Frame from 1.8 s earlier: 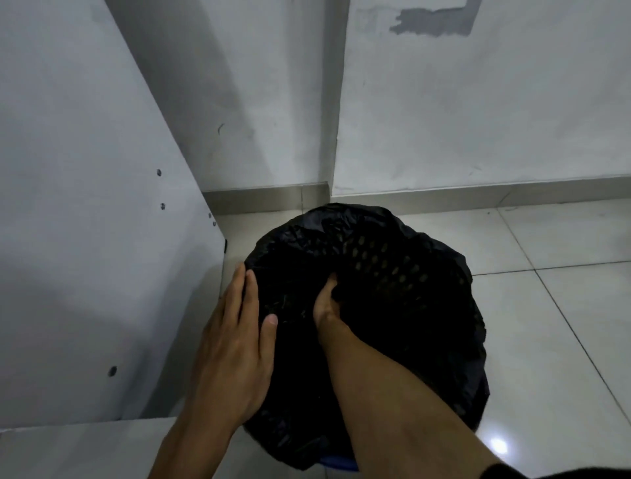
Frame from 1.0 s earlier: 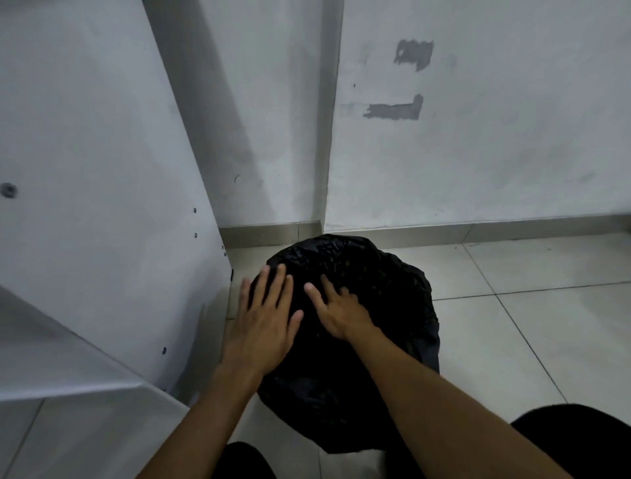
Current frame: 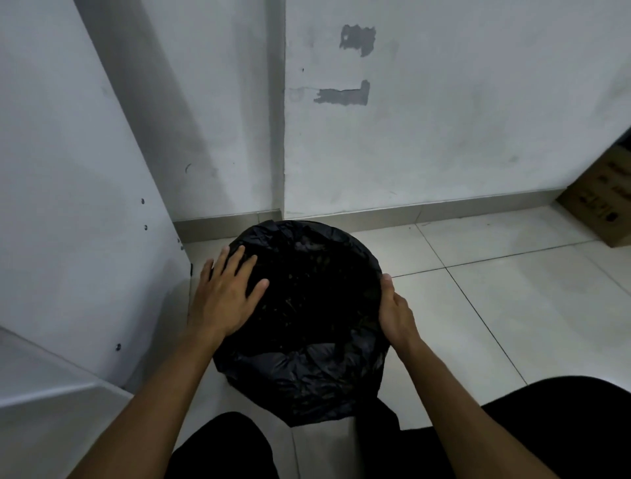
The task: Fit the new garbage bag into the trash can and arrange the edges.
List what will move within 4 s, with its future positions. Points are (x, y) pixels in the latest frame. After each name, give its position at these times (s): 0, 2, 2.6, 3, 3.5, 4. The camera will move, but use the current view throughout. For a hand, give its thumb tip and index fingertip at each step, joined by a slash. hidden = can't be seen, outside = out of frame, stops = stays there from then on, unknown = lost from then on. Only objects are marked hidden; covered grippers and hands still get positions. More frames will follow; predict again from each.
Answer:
black garbage bag: (302, 316) (311, 308) (308, 316) (295, 310) (286, 309) (281, 317)
left hand: (265, 278)/(252, 255) (232, 281)/(217, 260) (287, 266)/(270, 248) (304, 251)/(308, 274) (347, 285)/(320, 286) (341, 306)/(310, 317)
right hand: (387, 274)/(373, 286) (254, 277)/(255, 299) (317, 267)/(330, 255) (393, 268)/(393, 262) (393, 272)/(380, 263) (395, 273)/(376, 268)

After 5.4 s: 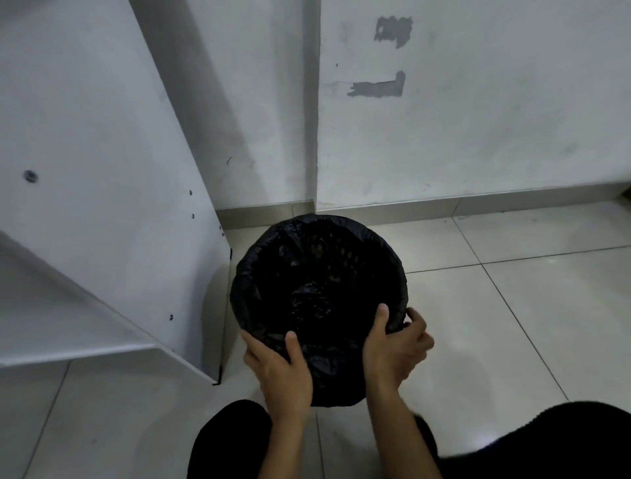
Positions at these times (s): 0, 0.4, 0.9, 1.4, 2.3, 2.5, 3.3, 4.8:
black garbage bag: (319, 301) (325, 295) (331, 283) (331, 281) (327, 277) (327, 275) (326, 273) (325, 269)
blue perforated trash can: (319, 306) (319, 306) (319, 306) (319, 306) (319, 306) (319, 306) (319, 306) (328, 291)
left hand: (288, 330)/(243, 326) (279, 332)/(278, 334) (300, 340)/(304, 336) (328, 331)/(321, 337) (319, 325)/(329, 327) (325, 319)/(327, 322) (332, 320)/(334, 328) (329, 333)/(336, 330)
right hand: (384, 306)/(407, 312) (394, 297)/(390, 311) (363, 314)/(356, 319) (352, 328)/(349, 336) (353, 324)/(348, 323) (348, 319)/(344, 321) (352, 322)/(350, 313) (354, 324)/(355, 326)

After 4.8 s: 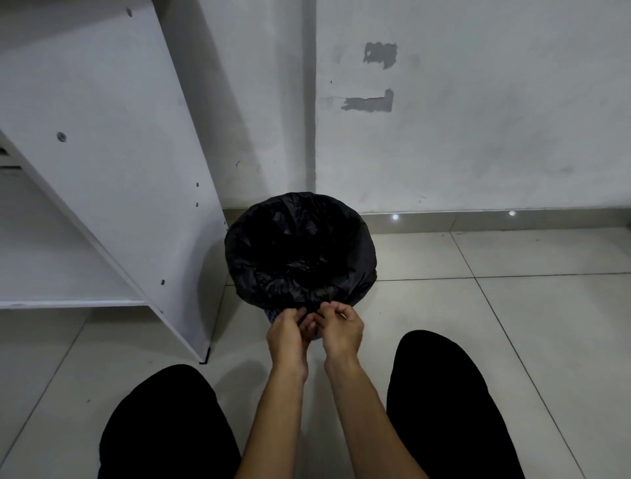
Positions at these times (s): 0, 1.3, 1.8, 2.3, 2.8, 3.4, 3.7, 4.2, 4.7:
left hand: (298, 309)/(305, 308) (279, 293)/(291, 292) (294, 287)/(298, 293) (310, 288)/(313, 293) (304, 288)/(306, 290) (302, 285)/(302, 293) (294, 286)/(291, 292) (305, 289)/(288, 290) (309, 287)/(288, 289)
right hand: (324, 306)/(324, 308) (311, 286)/(308, 286) (323, 284)/(326, 293) (334, 281)/(325, 284) (346, 264)/(343, 274) (336, 278)/(331, 283) (344, 273)/(343, 278) (348, 274)/(345, 277) (354, 281)/(352, 283)

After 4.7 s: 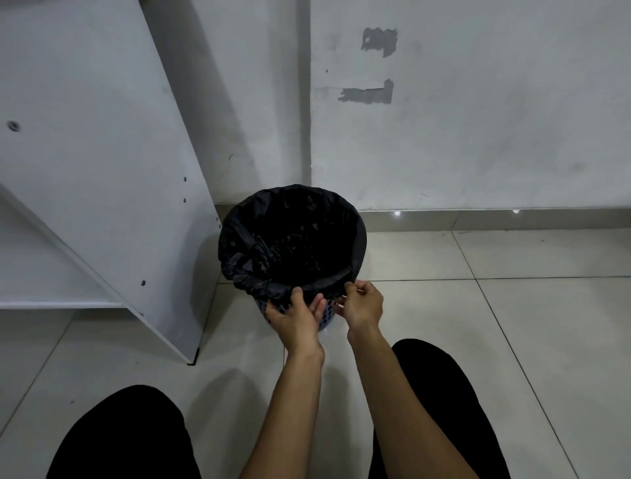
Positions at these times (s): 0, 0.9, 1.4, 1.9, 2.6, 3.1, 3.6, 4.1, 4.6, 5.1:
left hand: (298, 291)/(276, 291) (300, 281)/(297, 279) (298, 287)/(299, 296) (291, 285)/(290, 290) (301, 289)/(298, 293) (272, 274)/(231, 300) (238, 256)/(219, 267) (235, 264)/(221, 260) (229, 225)/(212, 231) (212, 237)/(216, 248)
right hand: (347, 284)/(345, 286) (324, 268)/(321, 272) (318, 283)/(315, 282) (338, 277)/(331, 282) (352, 250)/(340, 260) (371, 249)/(368, 246) (368, 226)/(355, 245) (358, 226)/(352, 243) (344, 216)/(357, 230) (354, 210)/(354, 234)

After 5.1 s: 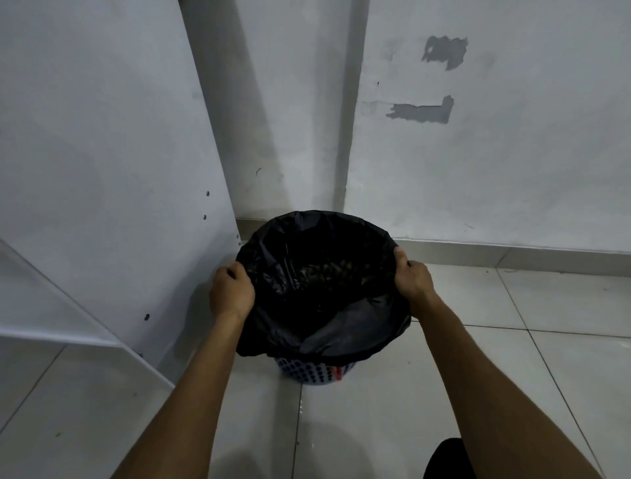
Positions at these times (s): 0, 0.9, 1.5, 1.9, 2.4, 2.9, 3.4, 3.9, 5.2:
black garbage bag: (323, 287) (313, 303) (309, 304) (313, 318) (316, 323) (312, 341) (313, 343) (317, 348) (320, 348)
blue perforated trash can: (321, 302) (313, 312) (310, 313) (312, 324) (315, 329) (311, 343) (313, 345) (316, 349) (319, 349)
left hand: (231, 264)/(234, 275) (220, 263)/(227, 273) (223, 251)/(240, 268) (239, 248)/(236, 267) (235, 256)/(235, 269) (260, 236)/(253, 254) (266, 237)/(261, 256) (284, 222)/(285, 234) (294, 236)/(294, 248)
right hand: (399, 245)/(394, 271) (378, 241)/(375, 263) (371, 243)/(372, 267) (368, 248)/(371, 264) (363, 234)/(371, 253) (346, 237)/(353, 257) (351, 237)/(356, 245) (310, 235)/(329, 248) (307, 234)/(323, 252)

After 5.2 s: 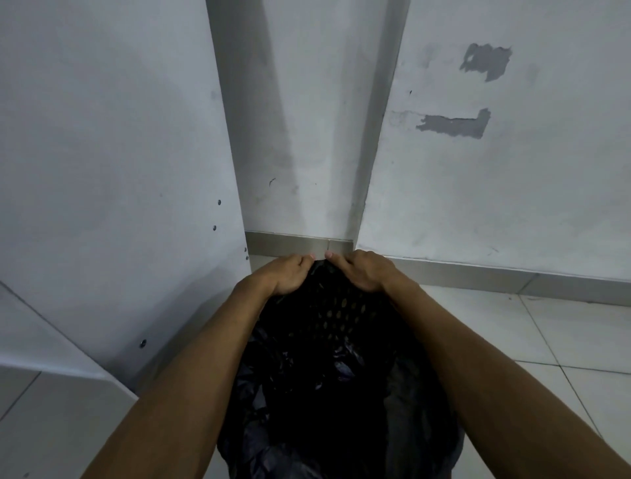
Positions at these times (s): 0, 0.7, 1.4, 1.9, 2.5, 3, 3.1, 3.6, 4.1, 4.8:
black garbage bag: (339, 383) (347, 392) (341, 357) (342, 359) (350, 353) (348, 346) stops
blue perforated trash can: (338, 383) (346, 397) (340, 364) (342, 371) (347, 370) stops
left hand: (313, 253)/(311, 266) (269, 299)/(254, 291) (245, 337)/(240, 344) (273, 386)/(287, 385) (316, 451)/(296, 429) (352, 445)/(323, 439) (352, 447)/(331, 434) (343, 461)/(347, 465) (369, 447)/outside (360, 443)/(382, 465)
right hand: (328, 251)/(343, 271) (429, 322)/(442, 319) (440, 327)/(440, 342) (409, 402)/(388, 405) (418, 456)/(405, 443) (377, 455)/(383, 446) (375, 457)/(403, 445) (375, 458)/(370, 447) (388, 477)/(358, 471) (354, 468)/outside

